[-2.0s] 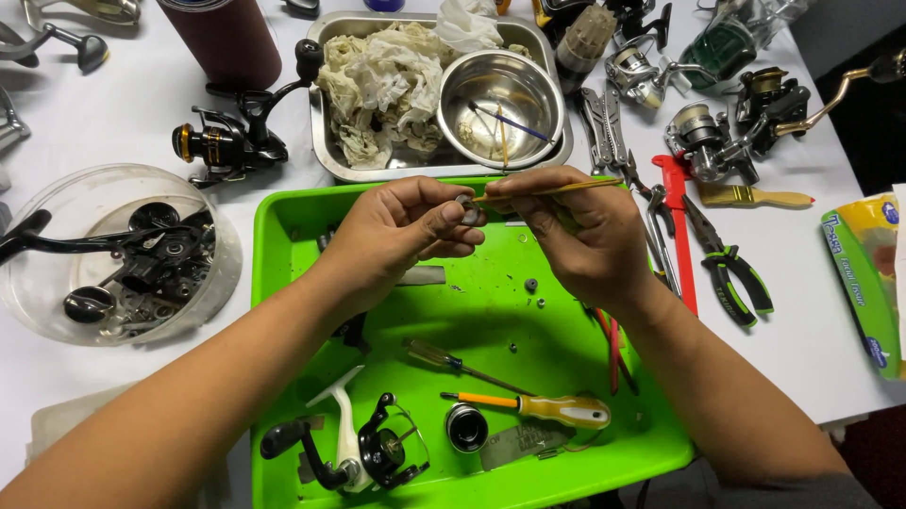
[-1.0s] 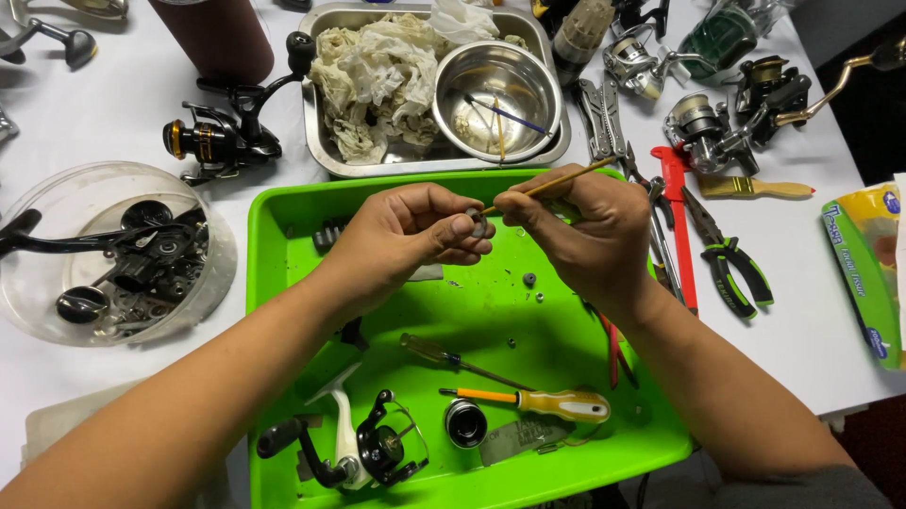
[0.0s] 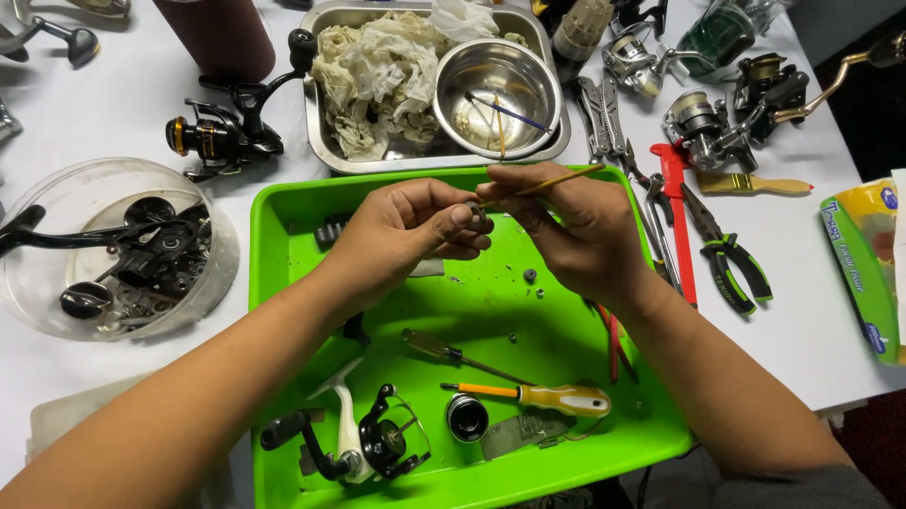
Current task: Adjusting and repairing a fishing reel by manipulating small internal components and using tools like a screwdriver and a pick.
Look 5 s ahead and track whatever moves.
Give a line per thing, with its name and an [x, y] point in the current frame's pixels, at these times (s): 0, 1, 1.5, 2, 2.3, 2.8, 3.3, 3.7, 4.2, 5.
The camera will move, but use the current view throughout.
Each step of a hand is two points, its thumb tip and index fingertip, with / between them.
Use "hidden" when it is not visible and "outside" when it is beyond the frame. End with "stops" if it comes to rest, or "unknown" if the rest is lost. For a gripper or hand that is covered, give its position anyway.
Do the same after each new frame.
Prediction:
small metal ring-shaped reel part: [476, 213] [479, 217] [472, 207] [470, 206] [462, 193] [458, 188] [460, 194] [463, 197] [464, 202] [462, 194]
thin wooden-handled brush: [542, 185] [565, 160] [569, 65] [524, 78] [502, 85] [534, 144] [526, 158] [529, 164] [533, 170] [570, 110]
left hand: [467, 210]/[481, 205] [473, 218]/[488, 193] [460, 213]/[478, 193] [458, 206]/[469, 193] [453, 197]/[458, 181] [446, 189]/[456, 176] [450, 196]/[459, 183] [451, 197]/[461, 186] [455, 201]/[463, 192] [462, 201]/[470, 168]
right hand: [503, 197]/[485, 175] [517, 183]/[517, 151] [551, 79]/[526, 70] [473, 123]/[466, 110] [489, 103]/[484, 86] [517, 154]/[512, 143] [500, 170]/[513, 160] [504, 176]/[512, 159] [500, 181]/[512, 171] [544, 118]/[527, 95]

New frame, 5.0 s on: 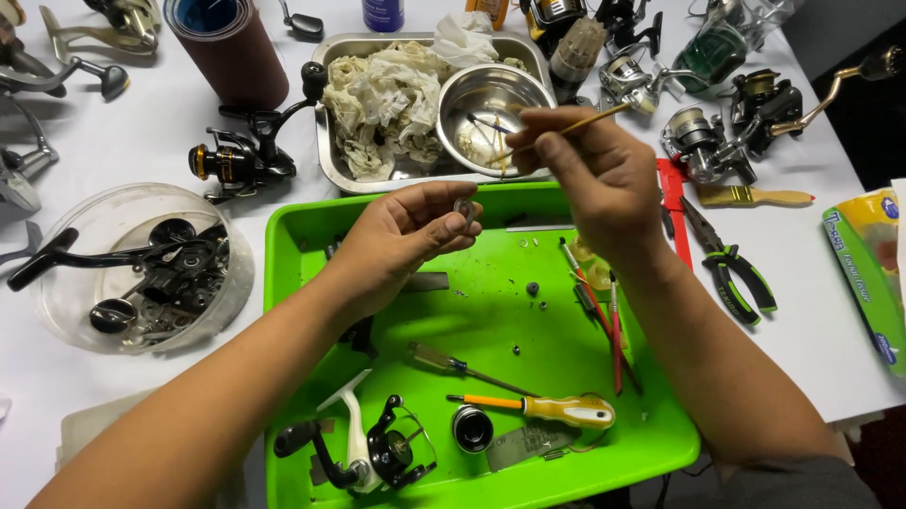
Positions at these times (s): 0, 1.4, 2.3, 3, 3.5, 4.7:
thin wooden-handled brush: [563, 131] [523, 172] [518, 186] [519, 202] [521, 201] [531, 187]
left hand: [464, 218]/[473, 186] [458, 226]/[455, 188] [467, 230]/[464, 200] [468, 232]/[465, 205] [471, 242]/[464, 201] [469, 240]/[464, 200]
right hand: [539, 140]/[523, 118] [505, 186]/[500, 171] [501, 200]/[489, 163] [488, 216]/[500, 204] [493, 207]/[489, 198] [514, 201]/[498, 163]

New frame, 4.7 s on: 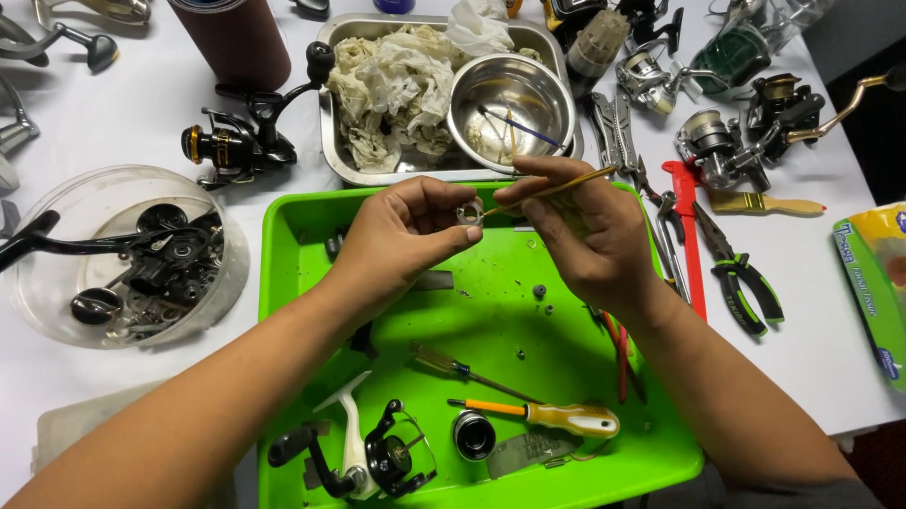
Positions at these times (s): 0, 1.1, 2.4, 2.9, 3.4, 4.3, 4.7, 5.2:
small metal ring-shaped reel part: [470, 212] [476, 218] [477, 215] [481, 217] [486, 219] [467, 193] [370, 118] [354, 115]
thin wooden-handled brush: [549, 191] [544, 213] [555, 182] [561, 189] [562, 192] [588, 164] [466, 286] [466, 286]
crumpled white tissue piece: [411, 75] [411, 75] [411, 75] [411, 75] [411, 75] [411, 75] [411, 75] [384, 87]
left hand: [480, 243]/[476, 200] [484, 250]/[479, 203] [485, 245]/[484, 202] [490, 236]/[493, 198] [491, 229]/[501, 192] [470, 209]/[473, 168] [371, 125]/[355, 89] [358, 122]/[357, 96]
right hand: [530, 205]/[515, 163] [508, 213]/[508, 209] [518, 203]/[509, 177] [527, 201]/[513, 184] [522, 208]/[509, 191] [548, 168]/[534, 156] [484, 215]/[476, 198] [377, 68]/[381, 60]

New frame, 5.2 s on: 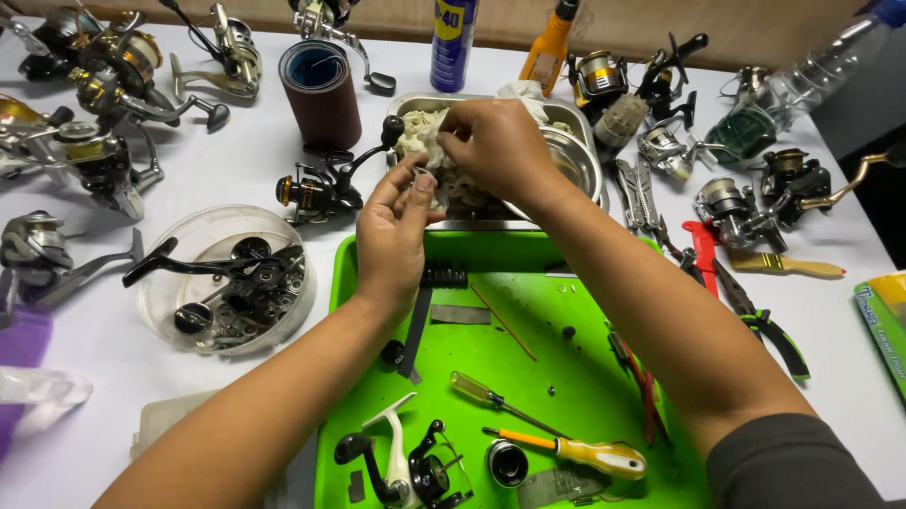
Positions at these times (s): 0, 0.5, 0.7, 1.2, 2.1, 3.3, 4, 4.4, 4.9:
small metal ring-shaped reel part: [423, 174] [413, 172] [425, 173] [492, 223] [490, 218] [502, 219] [505, 227] [510, 233] [518, 239]
crumpled white tissue piece: [446, 153] [458, 163] [471, 159] [530, 247] [532, 241] [542, 238] [552, 243] [556, 239] [547, 256]
left hand: [427, 180]/[425, 160] [416, 180]/[416, 155] [429, 183]/[431, 156] [492, 239]/[497, 200] [489, 224]/[497, 196] [496, 233]/[495, 196] [506, 242]/[505, 214] [513, 255]/[512, 226] [510, 248]/[522, 231]
right hand: [440, 138]/[443, 131] [433, 136]/[436, 135] [462, 125]/[465, 119] [516, 204]/[512, 189] [518, 220]/[519, 200] [515, 222]/[513, 209] [516, 236]/[513, 230] [516, 235]/[527, 230] [522, 237]/[561, 217]

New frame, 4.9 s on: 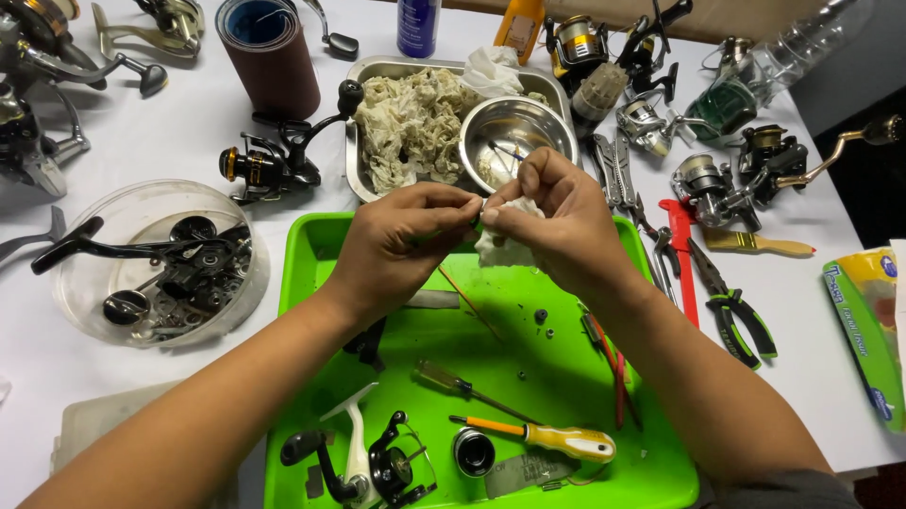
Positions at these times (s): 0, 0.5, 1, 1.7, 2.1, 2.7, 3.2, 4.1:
small metal ring-shaped reel part: [478, 216] [476, 212] [462, 201] [464, 209] [471, 209] hidden hidden [460, 201]
crumpled white tissue piece: [508, 235] [522, 211] [519, 211] [505, 225] [507, 227] [503, 256] [502, 253] [508, 232]
left hand: [471, 226]/[483, 208] [468, 227]/[475, 202] [454, 208]/[456, 179] [463, 227]/[461, 189] [467, 236]/[467, 198] [465, 236]/[469, 204] [464, 241]/[471, 210] [451, 217]/[459, 184]
right hand: [484, 215]/[525, 193] [491, 200]/[508, 198] [486, 208]/[486, 199] [476, 222]/[486, 202] [481, 217]/[482, 202] [475, 219]/[476, 214] [476, 231]/[478, 221] [484, 216]/[482, 205]

